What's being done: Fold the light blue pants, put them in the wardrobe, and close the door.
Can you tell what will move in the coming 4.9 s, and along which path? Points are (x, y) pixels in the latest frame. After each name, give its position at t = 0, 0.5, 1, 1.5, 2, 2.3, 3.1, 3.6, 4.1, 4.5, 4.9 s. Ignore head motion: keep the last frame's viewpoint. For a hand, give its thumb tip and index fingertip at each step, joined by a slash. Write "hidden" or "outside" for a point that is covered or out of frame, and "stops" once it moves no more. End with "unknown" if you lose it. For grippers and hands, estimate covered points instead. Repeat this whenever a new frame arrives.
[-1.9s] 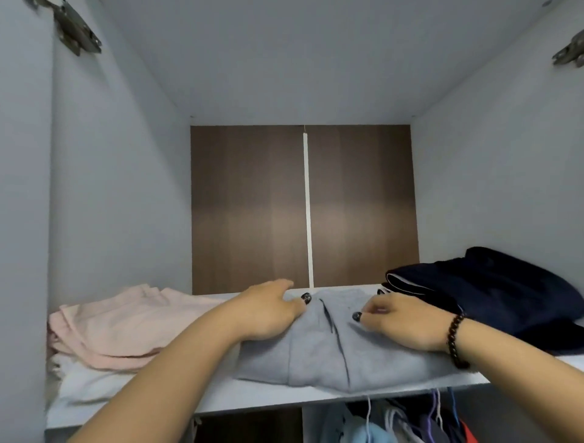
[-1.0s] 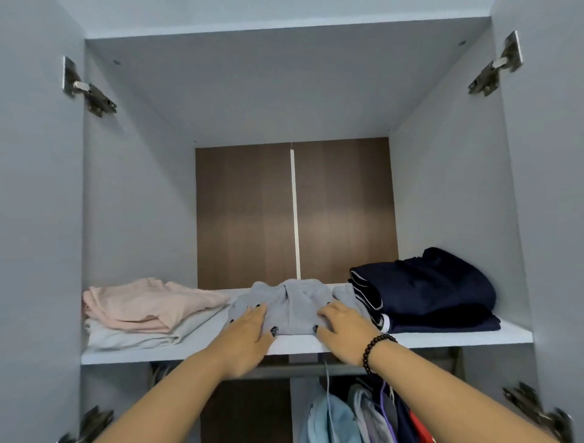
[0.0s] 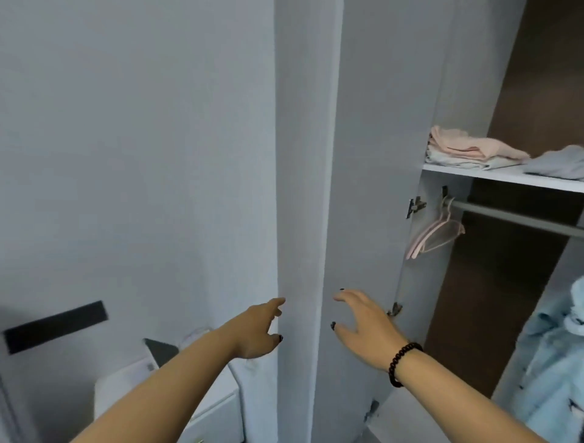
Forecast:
left hand: (281, 335)/(283, 292) (112, 432)/(129, 405) outside outside outside outside outside unknown
right hand: (331, 319)/(331, 292) (148, 421)/(151, 404) outside outside outside outside outside outside outside outside outside

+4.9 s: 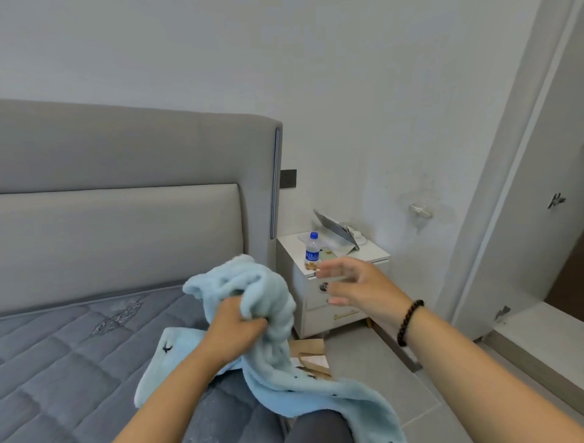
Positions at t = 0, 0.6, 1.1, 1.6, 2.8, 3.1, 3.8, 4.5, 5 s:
light blue fleece pants: (260, 343) (267, 358) (304, 406) (349, 408) outside (576, 306) outside outside outside
left hand: (260, 318)/(269, 317) (278, 398)/(285, 408) (311, 353)/(345, 340) (311, 322)/(320, 300) outside (576, 143)/(562, 163) (565, 94)/(566, 77) outside outside
right hand: (323, 289)/(314, 269) (307, 359)/(295, 358) (380, 387)/(380, 399) (467, 404)/(509, 430) outside outside outside outside outside

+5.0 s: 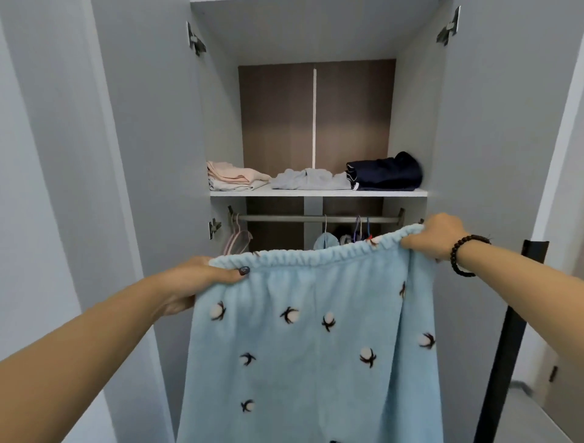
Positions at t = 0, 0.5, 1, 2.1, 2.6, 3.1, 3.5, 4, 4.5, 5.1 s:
light blue fleece pants: (315, 352) (293, 337) (321, 356) (291, 360) (269, 410) outside hidden hidden hidden hidden
left hand: (246, 281)/(246, 278) (271, 243)/(277, 228) (301, 271)/(289, 234) (234, 256)/(239, 222) (152, 268)/(166, 241) unknown
right hand: (405, 243)/(428, 245) (322, 240)/(311, 227) (315, 235)/(306, 236) (308, 248)/(311, 235) (269, 261)/(234, 241) outside unknown

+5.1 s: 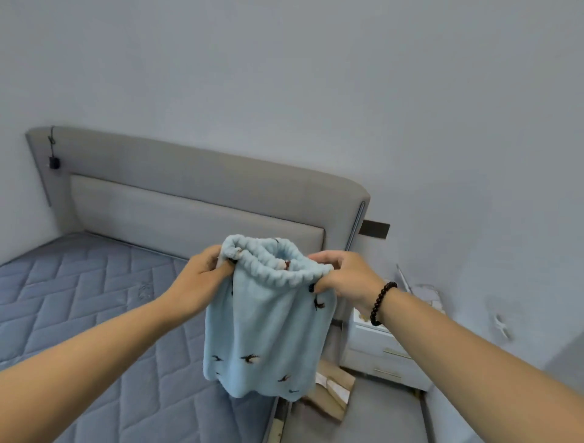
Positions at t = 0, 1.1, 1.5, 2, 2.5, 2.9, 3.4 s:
light blue fleece pants: (267, 324) (246, 360) (247, 369) (249, 369) (254, 315) (253, 318) (253, 326)
left hand: (238, 254)/(249, 255) (237, 320)/(224, 316) (218, 409)/(208, 419) (224, 416)/(220, 423) (227, 300)/(232, 299) (245, 321)/(226, 324) (238, 329)/(237, 337)
right hand: (316, 294)/(302, 267) (269, 309)/(271, 294) (266, 397)/(269, 401) (275, 419)/(276, 427) (286, 301)/(282, 306) (266, 319)/(276, 328) (268, 326)/(275, 340)

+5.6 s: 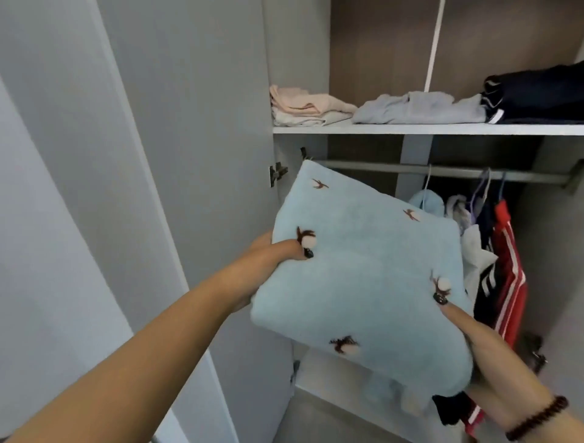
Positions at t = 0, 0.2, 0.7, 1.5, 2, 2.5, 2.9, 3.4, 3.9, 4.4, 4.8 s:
light blue fleece pants: (365, 274) (378, 211) (413, 73) (422, 89) (426, 83) (455, 77) stops
plain white wardrobe door: (219, 174) (219, 174) (219, 174) (219, 174) (219, 174) (219, 174) (219, 174) (165, 71) (242, 77) (341, 97) (354, 97)
left hand: (308, 262)/(318, 240) (309, 207)/(317, 201) (346, 68)/(364, 58) (379, 81)/(378, 90) (379, 94)/(376, 98) (233, 78)/(239, 53) (141, 78)/(107, 5) (155, 117)/(146, 96) (267, 120)/(244, 85) (398, 107)/(333, 73) (414, 104)/(350, 83)
right hand: (438, 314)/(410, 305) (453, 237)/(429, 232) (496, 59)/(481, 65) (452, 71)/(467, 87) (456, 75)/(465, 83) (370, 41)/(372, 30) (179, 31)/outside (163, 10)/(110, 5) outside (387, 3)/(375, 8) (412, 12)/(405, 6)

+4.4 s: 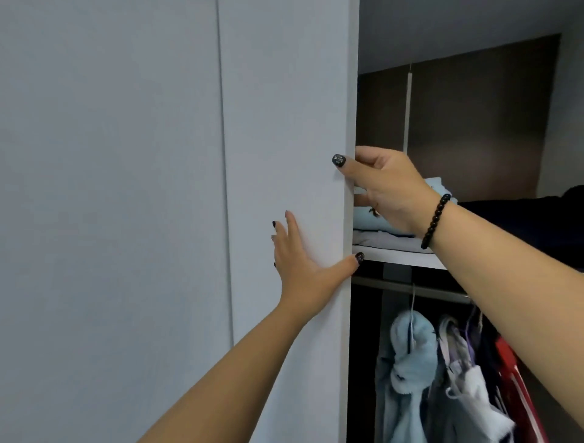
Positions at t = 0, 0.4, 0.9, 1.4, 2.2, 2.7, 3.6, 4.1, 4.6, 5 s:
plain white wardrobe door: (290, 247) (290, 240) (296, 225) (290, 223) (285, 219) (302, 251) stops
white wardrobe door with black handle: outside outside outside outside outside hidden hidden hidden outside (536, 217)
left hand: (360, 256)/(291, 208) (381, 245)/(312, 215) (392, 240)/(329, 215) (394, 242)/(333, 217) (375, 297)/(339, 241) outside/(512, 278) unknown
right hand: (337, 158)/(327, 159) (367, 162)/(361, 155) (384, 164)/(380, 157) (391, 194)/(385, 176) outside/(577, 330) unknown

